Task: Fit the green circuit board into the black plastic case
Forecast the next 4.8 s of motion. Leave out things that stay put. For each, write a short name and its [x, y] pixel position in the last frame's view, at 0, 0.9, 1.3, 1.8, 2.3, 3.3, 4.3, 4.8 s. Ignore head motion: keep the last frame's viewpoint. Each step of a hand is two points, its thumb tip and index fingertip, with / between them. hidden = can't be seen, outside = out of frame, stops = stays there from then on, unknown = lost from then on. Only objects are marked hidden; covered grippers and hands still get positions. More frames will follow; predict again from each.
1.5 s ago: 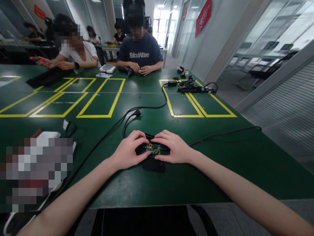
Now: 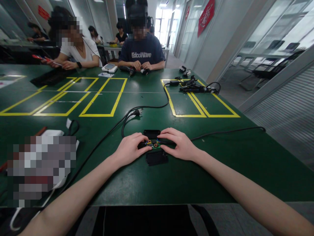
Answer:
green circuit board with attached power cords: [153, 144] [153, 144] [153, 144] [153, 144] [153, 142] [155, 152] [155, 149] [155, 148]
black plastic case base: [157, 158] [156, 158] [157, 157] [155, 156] [156, 156] [156, 156] [156, 152] [155, 151]
left hand: [151, 147]/[147, 143] [149, 147]/[148, 142] [149, 148]/[148, 143] [149, 146]/[149, 142] [150, 145]/[148, 141] [151, 155]/[150, 151] [150, 153]/[145, 150] [144, 149]/[147, 150]
right hand: [161, 145]/[156, 139] [160, 153]/[155, 142] [161, 149]/[157, 142] [160, 150]/[156, 141] [162, 145]/[159, 141] [164, 154]/[160, 149] [166, 149]/[165, 149] [166, 151]/[166, 150]

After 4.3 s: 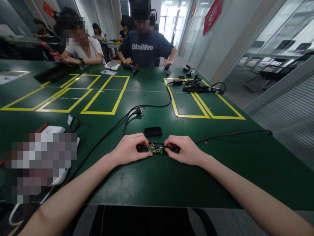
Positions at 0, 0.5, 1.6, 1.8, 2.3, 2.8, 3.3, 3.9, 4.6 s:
black plastic case lid: [153, 131] [153, 131] [153, 131] [153, 131] [154, 133] [156, 136] [156, 136] stops
left hand: [151, 153]/[146, 149] [145, 148]/[148, 150] [147, 145]/[147, 144] [145, 140]/[146, 140] [146, 138]/[148, 138] [146, 139]/[148, 140] [146, 140]/[147, 142] [147, 140]/[145, 138] [144, 128]/[148, 130]
right hand: [167, 149]/[166, 150] [167, 151]/[167, 150] [161, 150]/[164, 148] [162, 150]/[164, 148] [164, 139]/[159, 135] [164, 140]/[163, 132] [163, 141]/[162, 134] [163, 141]/[161, 134] [171, 132]/[160, 135]

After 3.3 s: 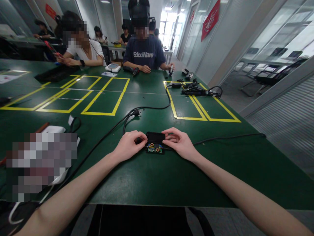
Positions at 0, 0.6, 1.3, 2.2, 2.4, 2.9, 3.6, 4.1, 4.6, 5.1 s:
black plastic case lid: [156, 138] [155, 138] [156, 140] [156, 146] stops
left hand: [145, 141]/[146, 143] [147, 141]/[144, 139] [143, 130]/[147, 131] [146, 133]/[148, 135] [149, 142]/[149, 138] [149, 142]/[150, 143] [148, 145]/[151, 146] [147, 152]/[153, 143] [145, 149]/[149, 146] [146, 150]/[149, 147]
right hand: [162, 142]/[161, 135] [162, 142]/[160, 135] [170, 133]/[159, 137] [170, 135]/[159, 142] [167, 137]/[160, 143] [159, 154]/[160, 149] [161, 156]/[160, 150] [161, 153]/[160, 146] [158, 153]/[155, 146] [156, 152]/[156, 147]

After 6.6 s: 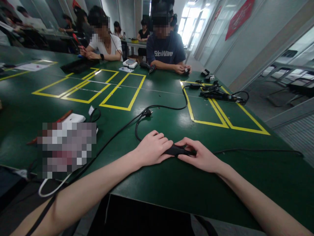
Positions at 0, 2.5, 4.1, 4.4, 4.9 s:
green circuit board with attached power cords: hidden hidden [233, 127] [199, 129] [172, 146]
black plastic case base: [177, 153] [244, 129] [226, 130] [193, 134] [170, 157]
black plastic case lid: [177, 149] [245, 125] hidden hidden hidden
left hand: [174, 154]/[169, 146] [162, 149]/[164, 141] [161, 149]/[164, 141] [162, 150]/[166, 142] [164, 150]/[167, 140]
right hand: [177, 156]/[175, 151] [248, 128]/[252, 132] [227, 128]/[232, 127] [197, 132]/[197, 126] [171, 150]/[168, 143]

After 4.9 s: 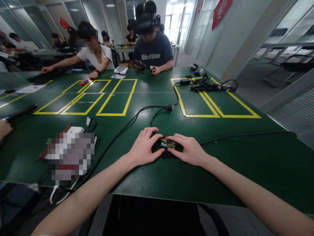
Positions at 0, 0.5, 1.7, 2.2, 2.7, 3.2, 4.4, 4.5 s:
black plastic case lid: hidden [167, 138] [166, 136] [165, 132] stops
left hand: [161, 149]/[163, 138] [163, 148]/[161, 145] [162, 153]/[163, 139] [160, 145]/[161, 135] [156, 140]/[156, 141] [156, 138]/[156, 140] [158, 144]/[159, 136] [158, 145]/[159, 137]
right hand: [168, 148]/[164, 141] [169, 150]/[167, 142] [169, 146]/[168, 143] [169, 146]/[167, 138] [169, 149]/[165, 135] [167, 144]/[165, 133] [174, 149]/[169, 134] [174, 149]/[169, 134]

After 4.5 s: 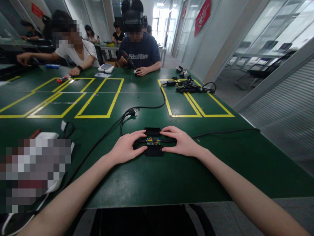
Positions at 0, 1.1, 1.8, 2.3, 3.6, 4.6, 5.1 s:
green circuit board with attached power cords: [153, 142] [154, 151] [154, 145] [154, 145] [153, 142] [154, 144] [154, 144]
black plastic case base: [154, 151] [154, 153] [154, 148] [154, 148] [153, 144] [154, 147] [154, 148]
left hand: [145, 147]/[147, 139] [142, 149]/[142, 152] [142, 146]/[144, 146] [143, 145]/[146, 144] [142, 142]/[146, 142] [147, 149]/[150, 137] [147, 149]/[150, 139]
right hand: [161, 150]/[157, 135] [166, 148]/[171, 149] [166, 144]/[164, 145] [163, 149]/[163, 145] [161, 145]/[159, 141] [161, 137]/[156, 129] [161, 138]/[157, 131]

